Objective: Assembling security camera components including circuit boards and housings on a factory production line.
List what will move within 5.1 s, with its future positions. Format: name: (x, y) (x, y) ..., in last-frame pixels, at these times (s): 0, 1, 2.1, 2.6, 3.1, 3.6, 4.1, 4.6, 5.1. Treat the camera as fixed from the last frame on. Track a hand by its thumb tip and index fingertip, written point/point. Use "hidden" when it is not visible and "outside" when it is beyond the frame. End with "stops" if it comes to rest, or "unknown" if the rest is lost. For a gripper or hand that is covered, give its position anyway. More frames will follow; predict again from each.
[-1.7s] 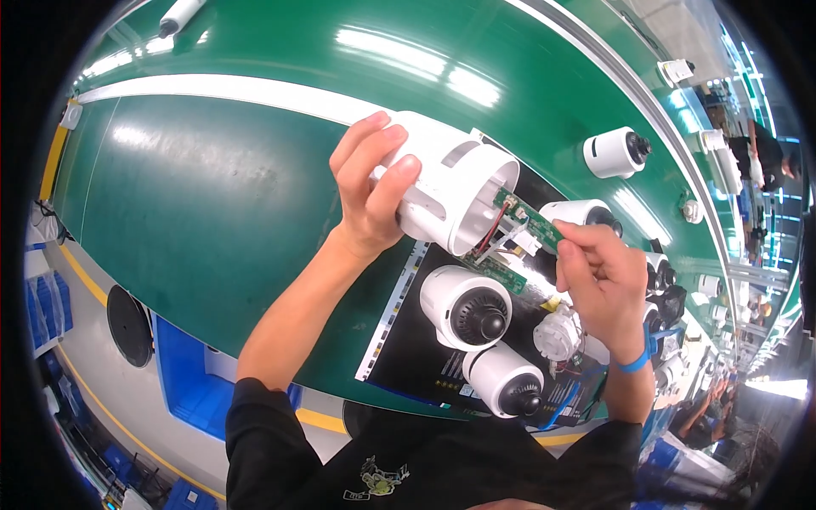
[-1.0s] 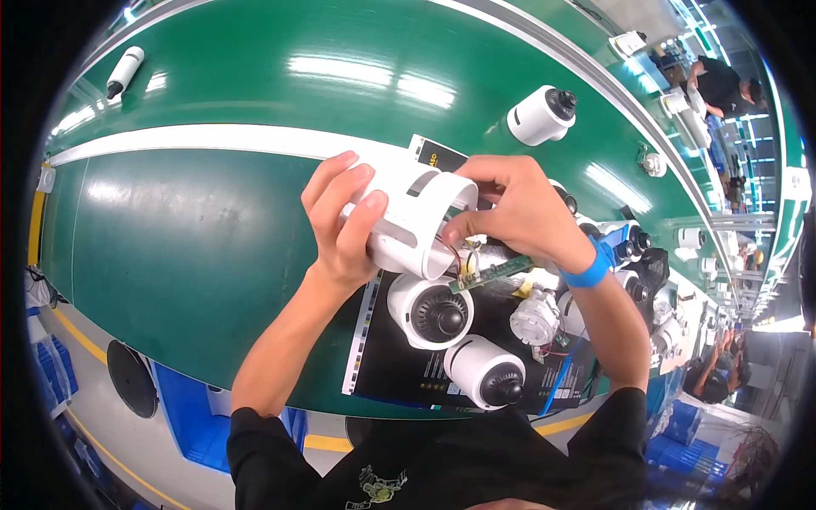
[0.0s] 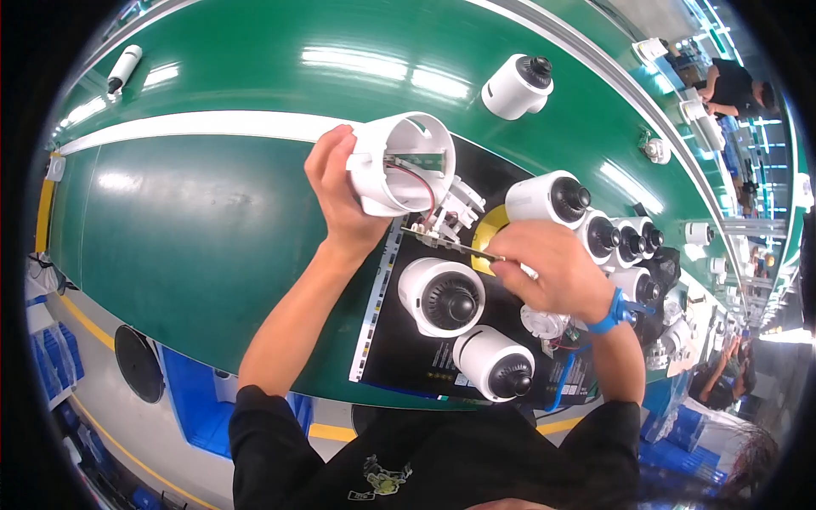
white camera housing with black dome: (398, 164) (382, 170) (392, 172) (396, 171) (404, 174) (390, 166) (394, 147) (408, 173) (460, 197)
white motor module with wired circuit boards: (454, 214) (435, 230) (442, 217) (444, 213) (462, 230) (458, 222) (486, 161) (458, 170) (495, 191)
left hand: (410, 174)/(349, 135) (380, 160)/(351, 151) (379, 156)/(374, 147) (389, 160)/(382, 148) (400, 164)/(382, 149) (398, 161)/(349, 141) (380, 156)/(371, 118) (444, 203)/(381, 135) (327, 73)/(258, 35)
right hand: (500, 259)/(496, 254) (493, 249)/(495, 264) (468, 220)/(460, 224) (449, 210)/(443, 133) (412, 193)/(430, 126) (485, 174)/(438, 149) (458, 201)/(484, 125) (431, 246)/(432, 112) (472, 231)/(468, 153)

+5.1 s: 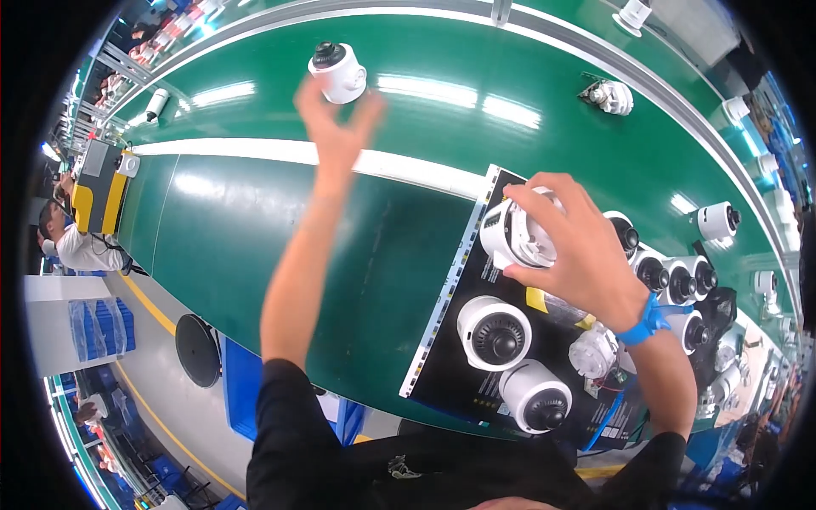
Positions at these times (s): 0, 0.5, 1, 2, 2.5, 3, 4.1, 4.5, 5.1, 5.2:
white camera housing with black dome: (506, 235) (507, 235) (529, 252) (544, 247) (524, 242) (525, 250) (550, 278) (601, 285) (685, 354) (685, 358)
white motor module with wired circuit boards: (538, 229) (544, 232) (578, 258) (594, 271) (584, 256) (525, 269) (532, 269) (644, 242) (701, 372) (706, 373)
white camera housing with black dome: (338, 71) (341, 166) (338, 224) stops
white motor module with wired circuit boards: (609, 96) (609, 96) (609, 96) (609, 96) (609, 96) (609, 96) (609, 96) (609, 96) (427, 39) (458, 41)
left hand: (391, 116)/(324, 78) (344, 184)/(318, 140) (512, 297)/(541, 187) (519, 266)/(556, 182) (534, 295)/(549, 184) (527, 321)/(554, 174) (548, 355)/(583, 218) (639, 156)/(645, 70) (427, 55)/(441, 20) (455, 61)/(478, 21)
right hand: (519, 266)/(511, 194) (533, 271)/(538, 178) (543, 310)/(561, 206) (565, 338)/(613, 218) (543, 337)/(616, 199) (523, 326)/(571, 185) (527, 323)/(573, 219) (605, 332)/(649, 214) (660, 417)/(703, 336) (666, 417)/(705, 335)

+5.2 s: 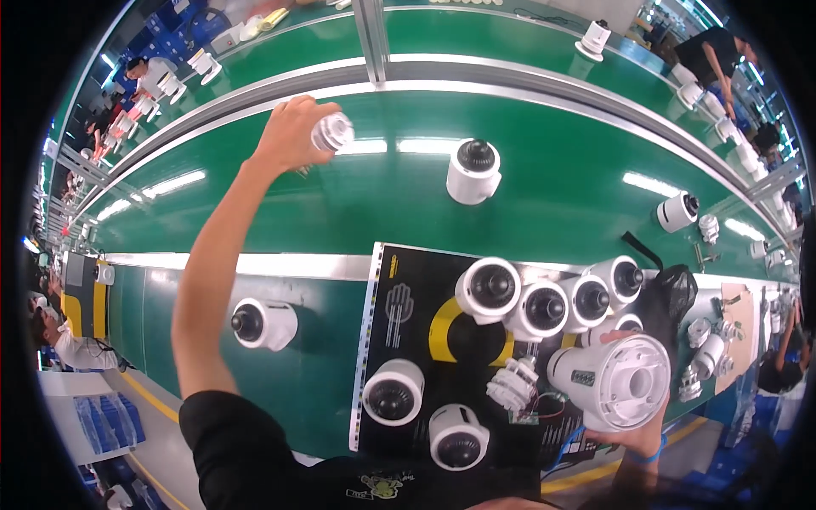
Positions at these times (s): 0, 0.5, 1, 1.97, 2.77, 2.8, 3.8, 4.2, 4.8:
white camera housing with black dome: (581, 376) (530, 371) (482, 340) (269, 171) stops
white motor module with wired circuit boards: (631, 380) (557, 343) (492, 319) hidden hidden hidden hidden hidden hidden
white motor module with wired circuit boards: (331, 131) (432, 315) stops
white camera housing with black dome: (473, 171) (473, 171) (473, 171) (473, 171) (531, 479) (512, 475) (474, 349) stops
white camera housing with black dome: (677, 210) (677, 210) (677, 210) (677, 210) (661, 193) (675, 214) (589, 420) stops
left hand: (329, 154)/(337, 111) (415, 344)/(449, 286) (465, 403)/(500, 325) (329, 145)/(325, 113) outside/(445, 503) outside/(470, 493) (341, 349)/(326, 316) (316, 299)/(312, 294) (406, 403)/(388, 359)
right hand: (585, 438)/(624, 340) (526, 425)/(552, 324) (452, 410)/(475, 303) (625, 451)/(635, 408) (653, 190)/(669, 185) (672, 214)/(682, 203) (588, 469)/(625, 443) (534, 476)/(546, 470) (445, 467)/(429, 413)

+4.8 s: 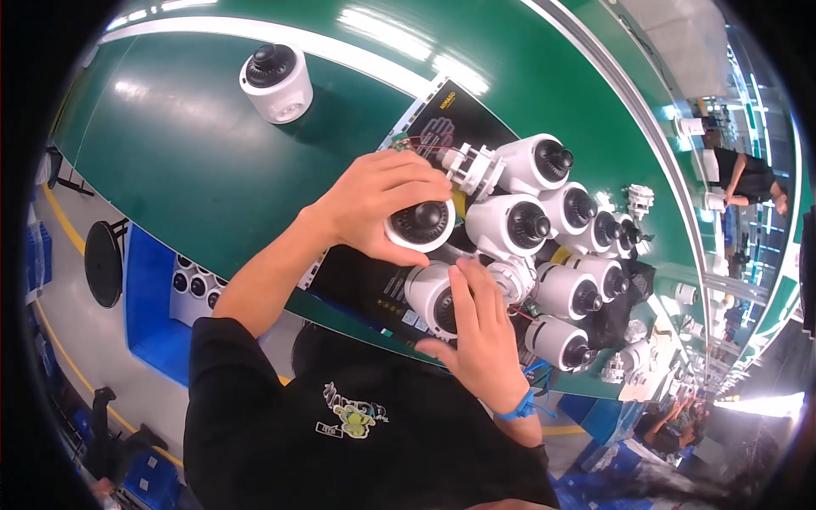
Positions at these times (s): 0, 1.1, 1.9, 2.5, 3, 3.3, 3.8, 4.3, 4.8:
white motor module with wired circuit boards: (473, 170) (471, 151) (466, 157) (469, 149) (481, 148) (483, 161) (473, 178) stops
white camera housing with black dome: (420, 219) (351, 101) (348, 125) (374, 154) (391, 154) (393, 154) (392, 160) (388, 162) (386, 167)
left hand: (427, 252)/(445, 189) (277, 97)/(328, 81) (266, 103)/(329, 76) (284, 105)/(366, 91) (306, 144)/(359, 82) (322, 164)/(356, 91) (321, 176)/(347, 93) (320, 177)/(342, 96) (319, 186)/(339, 100)
right hand: (429, 347)/(456, 271) (430, 188)/(431, 187) (513, 213)/(502, 198) (508, 239)/(515, 203) (550, 234)/(542, 218) (552, 225)/(530, 222) (530, 221)/(511, 228) (524, 219)/(507, 226) (518, 226)/(505, 231)

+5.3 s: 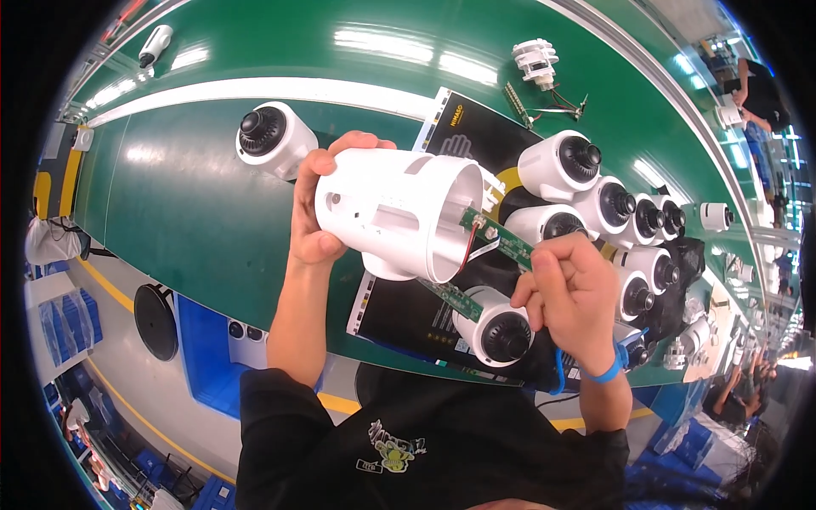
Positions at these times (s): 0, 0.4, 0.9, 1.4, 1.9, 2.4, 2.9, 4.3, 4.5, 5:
white motor module with wired circuit boards: (488, 198) (486, 192) (485, 183) (493, 282) (482, 213) (491, 220) (503, 235) (503, 241) (502, 278) (503, 273)
white camera housing with black dome: (399, 214) (398, 218) (413, 228) (401, 232) (396, 196) (393, 197) (401, 204) (428, 224) stops
right hand: (533, 255)/(529, 262) (534, 253)/(533, 262) (504, 247)/(508, 253) (457, 239)/(457, 208) (537, 275)/(528, 235) (525, 287)/(525, 270) (553, 241)/(522, 239) (470, 260)/(477, 186) (444, 261)/(455, 162) (468, 223)/(463, 141)

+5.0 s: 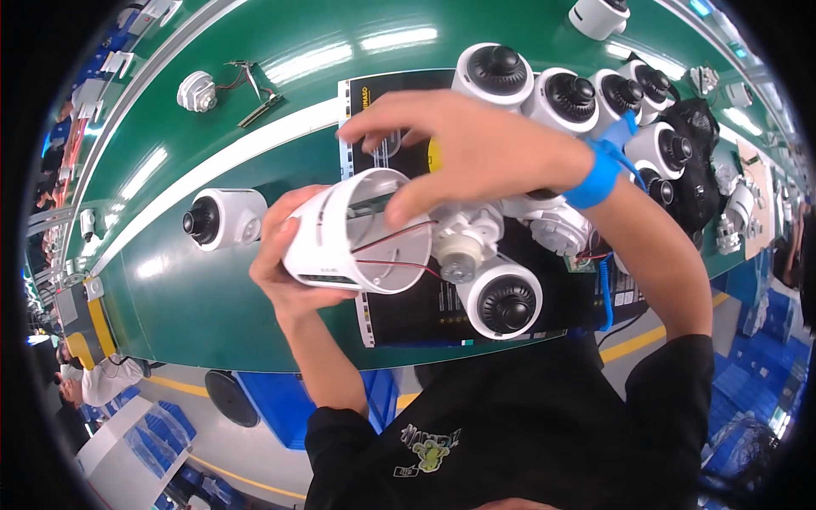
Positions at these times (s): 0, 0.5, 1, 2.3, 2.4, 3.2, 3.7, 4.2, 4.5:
white motor module with wired circuit boards: (464, 237) (415, 155) (340, 207) hidden hidden (716, 367) (717, 380) (730, 326) (695, 342)
white camera housing with black dome: (357, 232) (310, 205) (294, 240) (681, 199) (695, 235) (667, 352) (670, 361) (672, 317) (617, 313)
white motor module with wired circuit boards: (198, 92) (198, 92) (198, 92) (106, 155) (83, 187) (200, 278) (190, 304) stops
white camera housing with black dome: (599, 15) (599, 15) (599, 15) (599, 15) (599, 15) (599, 15) outside (340, 202) (339, 247)
left hand: (366, 299)/(291, 219) (347, 264)/(247, 218) (365, 292)/(257, 224) (116, 157)/(108, 158) (97, 196)/(91, 186) (202, 294)/(183, 238) outside (359, 203)/(328, 134) (557, 346)/(635, 228)
right hand: (388, 210)/(347, 132) (378, 157)/(385, 94) (358, 324)/(280, 167) (672, 276)/(776, 198) (709, 290)/(788, 207) (646, 393)/(734, 370) (643, 407)/(738, 385) (661, 372)/(753, 323) (601, 365)/(741, 332)

